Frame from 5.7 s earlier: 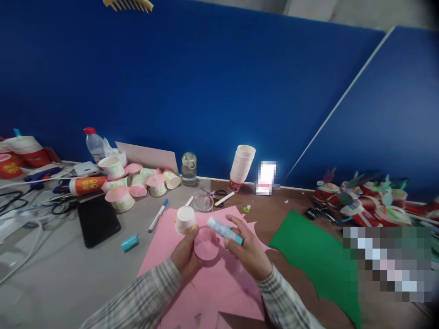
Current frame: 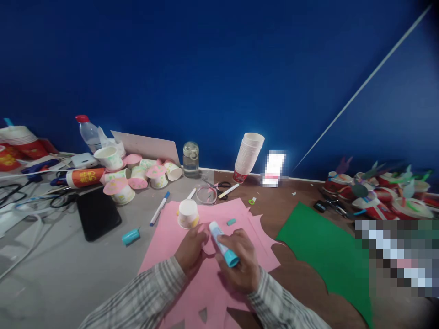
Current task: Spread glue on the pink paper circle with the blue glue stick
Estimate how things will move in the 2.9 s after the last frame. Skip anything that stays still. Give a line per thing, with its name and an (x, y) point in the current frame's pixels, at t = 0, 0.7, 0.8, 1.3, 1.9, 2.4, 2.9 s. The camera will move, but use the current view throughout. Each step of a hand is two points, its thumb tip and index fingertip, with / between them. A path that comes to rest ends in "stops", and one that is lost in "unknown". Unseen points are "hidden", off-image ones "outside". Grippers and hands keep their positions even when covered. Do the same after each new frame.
blue glue stick: (224, 244) (219, 239) (221, 238) (219, 240) (234, 227) (224, 229) (229, 223)
pink paper circle: (209, 244) (208, 241) (209, 241) (206, 241) (209, 234) (209, 232) (213, 234)
right hand: (219, 252)/(219, 239) (213, 241)/(213, 232) (214, 238)/(215, 229) (214, 246)/(213, 236) (225, 232)/(227, 222) (221, 230)/(221, 221) (223, 232)/(227, 214)

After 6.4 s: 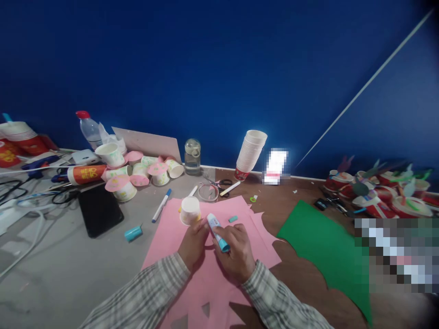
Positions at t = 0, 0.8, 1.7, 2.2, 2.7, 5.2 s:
blue glue stick: (218, 233) (224, 228) (220, 240) (222, 239) (227, 229) (221, 239)
right hand: (215, 236)/(213, 228) (222, 230)/(222, 220) (213, 243)/(212, 233) (214, 242)/(214, 231) (228, 231)/(227, 224) (219, 245)/(216, 233)

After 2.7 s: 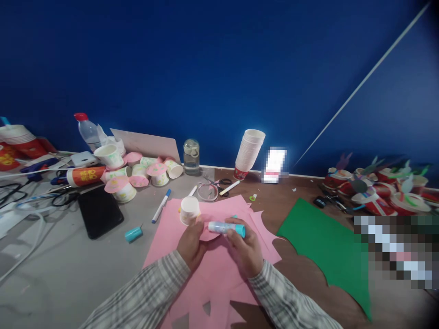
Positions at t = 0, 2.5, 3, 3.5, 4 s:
blue glue stick: (227, 228) (221, 238) (219, 230) (220, 223) hidden
pink paper circle: (207, 228) (209, 228) (210, 227) (213, 224) (215, 220)
left hand: (206, 217)/(210, 217) (206, 218)/(214, 217) (194, 214)/(210, 208) unknown
right hand: (228, 230)/(227, 223) (219, 245)/(216, 233) (232, 227)/(221, 223) (233, 222)/(225, 219) unknown

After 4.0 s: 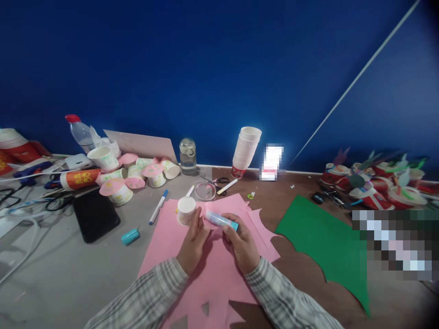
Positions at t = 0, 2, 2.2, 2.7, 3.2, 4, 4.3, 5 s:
blue glue stick: hidden hidden (219, 228) (222, 228) (215, 227) (225, 223) (220, 230) (240, 207)
pink paper circle: (213, 220) (211, 229) (211, 228) (212, 230) (211, 225) (216, 223) (212, 222) (212, 225)
left hand: (210, 227)/(202, 210) (214, 246)/(215, 217) (213, 246)/(213, 216) (218, 245)/(213, 215) (209, 239)/(207, 212) (214, 229)/(205, 209) (207, 220)/(208, 217) (207, 221)/(209, 216)

